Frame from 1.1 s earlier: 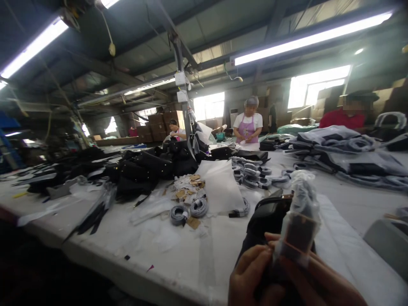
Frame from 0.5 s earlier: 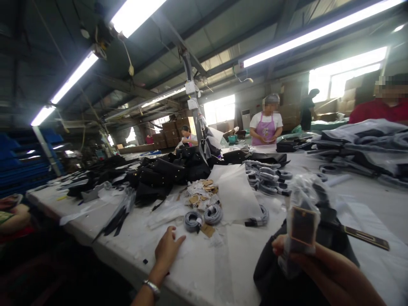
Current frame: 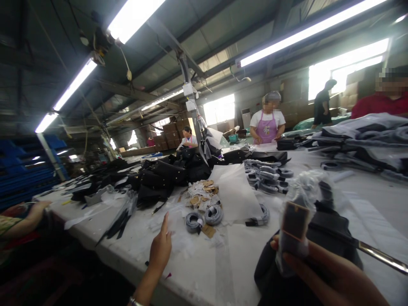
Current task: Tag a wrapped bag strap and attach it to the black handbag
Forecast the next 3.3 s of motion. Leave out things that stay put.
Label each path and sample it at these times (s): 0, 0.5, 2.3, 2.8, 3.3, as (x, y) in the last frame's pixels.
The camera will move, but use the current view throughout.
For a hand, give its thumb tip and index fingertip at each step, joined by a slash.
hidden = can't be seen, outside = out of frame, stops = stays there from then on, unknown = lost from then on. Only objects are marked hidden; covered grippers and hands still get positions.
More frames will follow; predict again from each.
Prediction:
black handbag with wrapped handle: (309, 253) (309, 255) (316, 266) (315, 265) (311, 260)
small translucent plastic sleeve: (171, 224) (184, 225) hidden hidden outside
left hand: (169, 232)/(166, 216) (185, 225)/(187, 225) unknown
right hand: (283, 259)/(274, 243) (282, 255)/(272, 238) (275, 296)/(264, 296) (274, 297)/(263, 298) (270, 297)/(260, 304)

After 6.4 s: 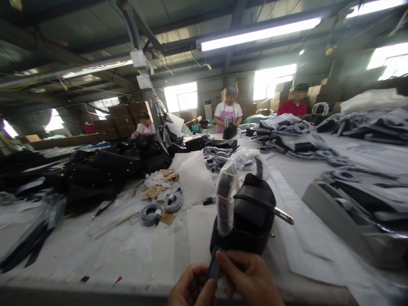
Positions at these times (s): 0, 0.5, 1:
right hand: (214, 253)/(216, 281) (363, 216)/(362, 212) (405, 218)/(391, 223)

